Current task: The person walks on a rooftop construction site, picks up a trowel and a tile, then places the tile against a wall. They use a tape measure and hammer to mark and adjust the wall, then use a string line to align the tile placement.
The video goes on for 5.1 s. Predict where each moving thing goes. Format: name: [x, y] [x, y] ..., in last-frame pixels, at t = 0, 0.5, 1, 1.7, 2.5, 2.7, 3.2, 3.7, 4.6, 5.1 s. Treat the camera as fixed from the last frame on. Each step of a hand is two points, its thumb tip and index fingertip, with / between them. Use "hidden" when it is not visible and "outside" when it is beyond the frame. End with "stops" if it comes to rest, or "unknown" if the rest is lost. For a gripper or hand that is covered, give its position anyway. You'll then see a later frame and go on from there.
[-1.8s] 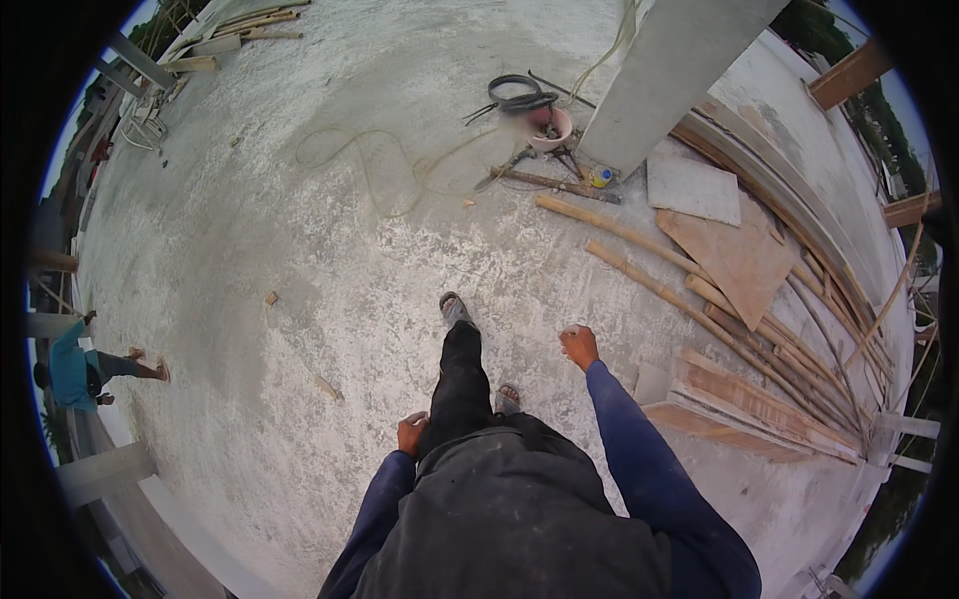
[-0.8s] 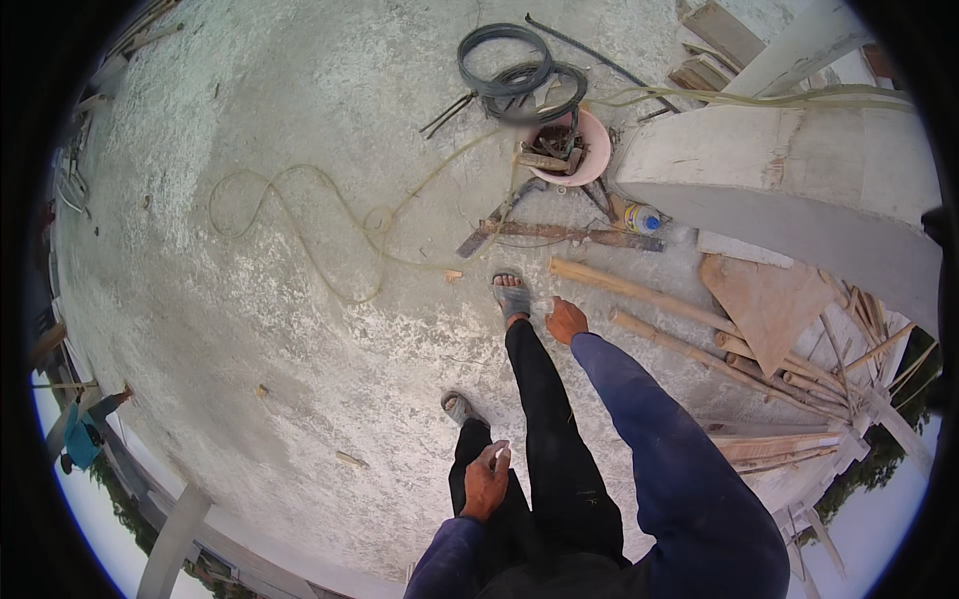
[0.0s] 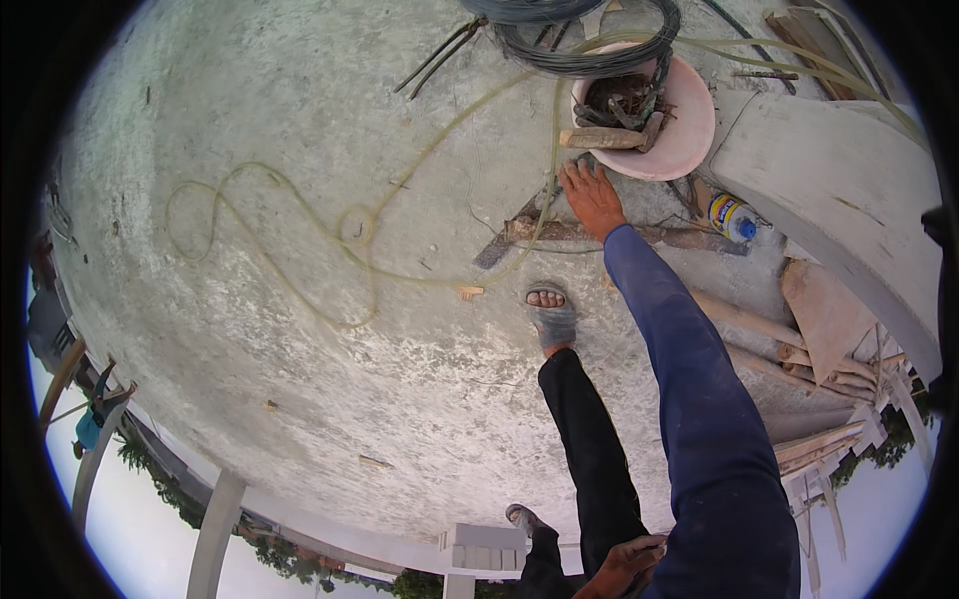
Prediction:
rusty machete: [527, 219] [543, 235] [608, 273] hidden outside outside outside outside outside outside
left hand: [641, 537]/[651, 531] [650, 544]/[657, 540] [544, 570]/[549, 548] unknown
right hand: [577, 188]/[565, 168] [587, 212]/[586, 204] [652, 296]/[667, 290] outside unknown

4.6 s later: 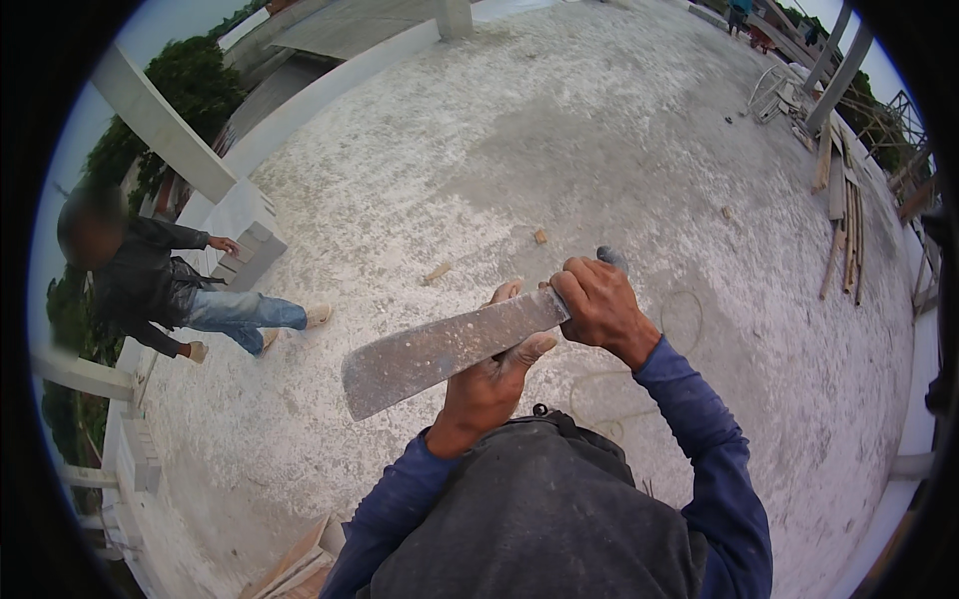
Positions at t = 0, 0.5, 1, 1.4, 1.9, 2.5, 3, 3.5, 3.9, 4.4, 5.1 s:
rusty machete: [477, 335] [522, 238] [474, 327] [472, 339] [523, 235] [608, 286] [619, 343] [654, 335] [599, 365] [637, 421] [600, 551]
blue pencil: hidden [473, 327] [504, 353] [499, 348] [493, 341] [545, 360] [581, 358] [608, 356] [580, 393] [614, 402] [621, 478]
left hand: [549, 347]/[515, 291] [497, 321]/[483, 291] [538, 339]/[526, 286] [557, 342]/[540, 292] [515, 313]/[518, 280] [552, 305]/[560, 289] [625, 350]/[634, 334] [627, 357]/[632, 352] [596, 397]/[606, 393] [627, 401]/[637, 396] [643, 468]/[634, 470]
right hand: [557, 301]/[560, 289] [591, 257]/[596, 242] [558, 302]/[561, 286] [560, 306]/[563, 289] [584, 272]/[597, 262] [606, 322]/[616, 330] [637, 365]/[654, 357] [659, 371]/[674, 365] [620, 400]/[631, 398] [610, 453]/[609, 459] [581, 545]/[578, 546]

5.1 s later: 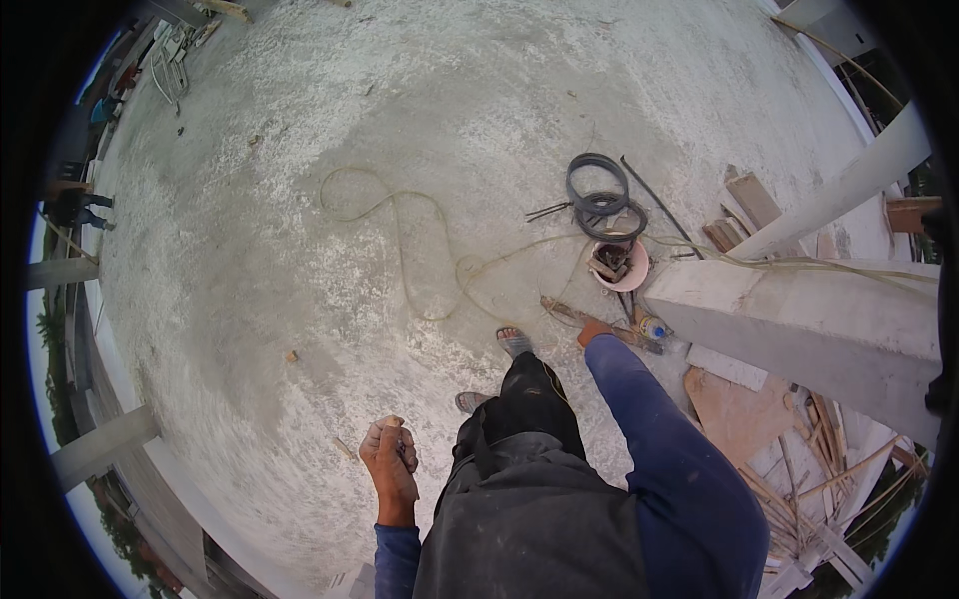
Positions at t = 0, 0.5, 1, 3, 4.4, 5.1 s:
rusty machete: [587, 320] [623, 271] [593, 271] hidden hidden hidden
blue pencil: [402, 449] [405, 467] [402, 508] outside outside hidden
left hand: [390, 419]/[399, 421] [386, 422]/[395, 425] [375, 475]/[383, 475] [523, 595]/[527, 593] outside outside
right hand: [584, 333]/[587, 332] [631, 287]/[637, 279] [443, 353]/[449, 345] outside outside outside

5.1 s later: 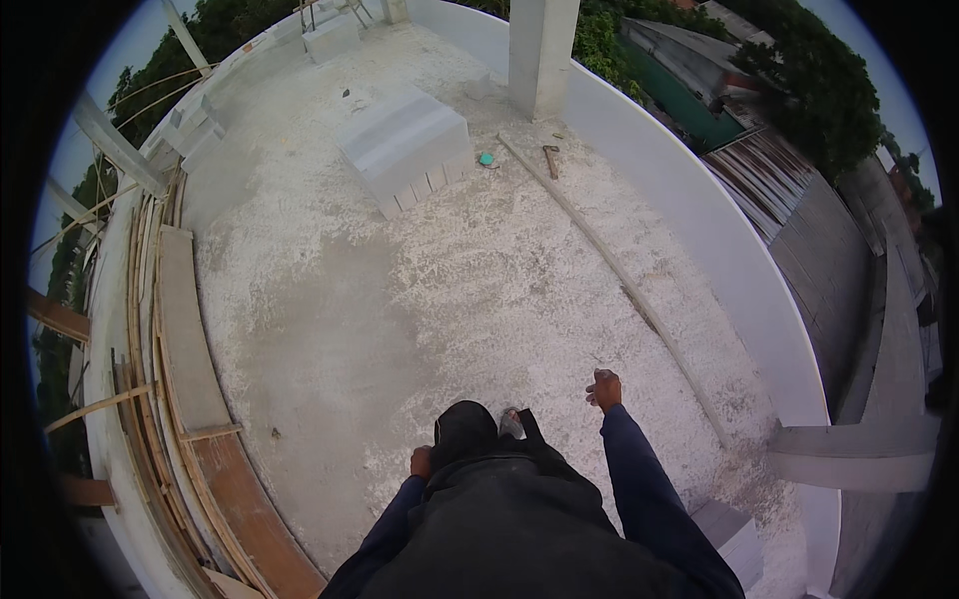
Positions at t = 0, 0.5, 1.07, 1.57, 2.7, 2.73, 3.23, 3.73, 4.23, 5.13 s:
small white concrete block: hidden hidden [479, 82] [479, 82] [479, 82] [483, 80] [468, 88] [503, 78] [557, 93] [595, 144]
left hand: [441, 452]/[435, 455] [446, 315]/[440, 320] [460, 162]/[459, 168] [479, 88]/[472, 94] [485, 83]/[475, 76] [484, 84]/[475, 76] [476, 83]/[458, 86] [503, 69]/[485, 77] [551, 68]/[552, 81] [589, 77]/[619, 93]
right hand: [597, 371]/[595, 372] [574, 275]/[582, 286] [586, 199]/[582, 208] [552, 69]/[556, 74] [514, 97]/[513, 104] [515, 97]/[513, 104] [516, 96]/[517, 103] [547, 98]/[551, 110] [573, 105]/[565, 120] [596, 152]/[596, 163]

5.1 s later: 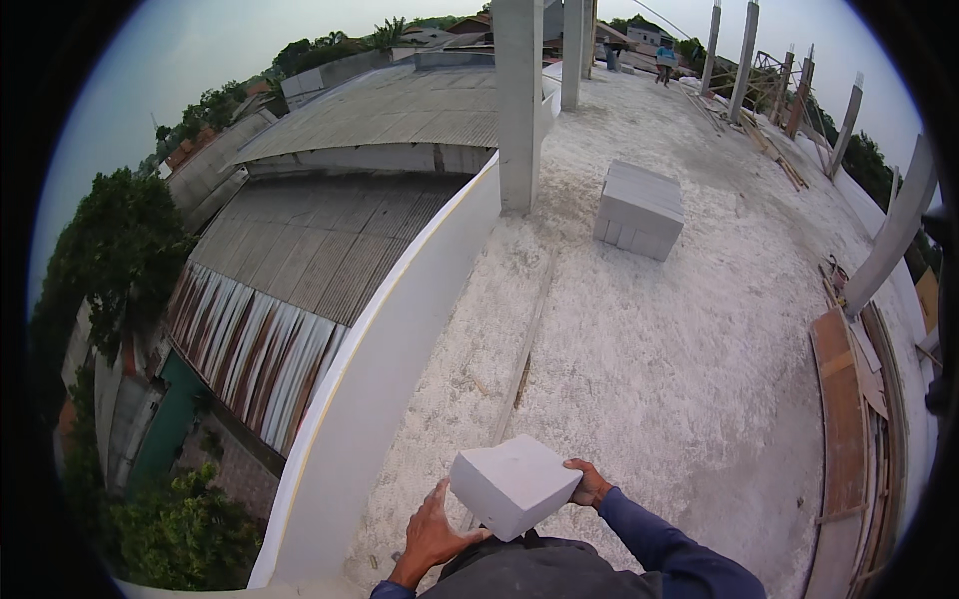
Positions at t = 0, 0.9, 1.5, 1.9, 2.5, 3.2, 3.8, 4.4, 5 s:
small white concrete block: [514, 484] [575, 344] [500, 218] [496, 194] [503, 179] [505, 202] stops
left hand: [485, 532]/[449, 486] [545, 322]/[563, 286] [506, 221]/[482, 207] [498, 194]/[480, 189] [509, 178]/[492, 175] [509, 204]/[495, 201] stops
right hand: [565, 461]/[547, 464] [595, 331]/[575, 345] [610, 265]/[615, 279] [582, 211]/[588, 225] [559, 179]/[566, 189] [528, 196]/[525, 190] [519, 193]/[514, 188] stops

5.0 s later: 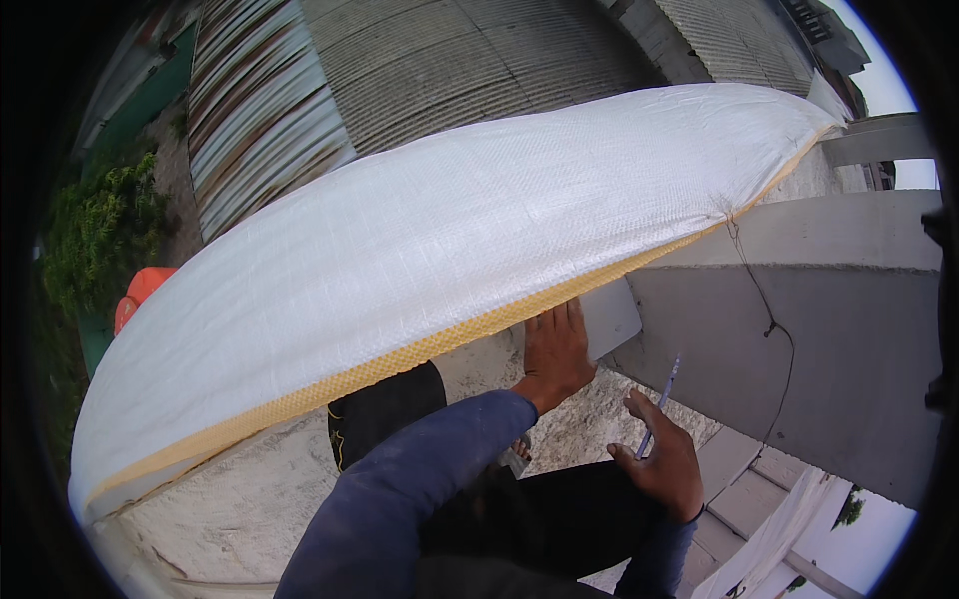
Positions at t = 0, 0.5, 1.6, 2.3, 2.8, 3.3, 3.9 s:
blue pencil: [659, 407] [663, 416] [666, 399] [659, 380] [630, 389] [585, 362] [582, 352]
left hand: [591, 357]/[570, 295] [590, 361]/[568, 304] [576, 352]/[561, 291] [574, 350]/[560, 289] [575, 346]/[562, 289] [584, 352]/[558, 286] [590, 349]/[556, 284]
right hand: [615, 450]/[635, 394] [619, 453]/[639, 399] [610, 450]/[651, 377] [632, 430]/[640, 390] [635, 422]/[615, 392] [567, 382]/[560, 365] [560, 370]/[554, 354]

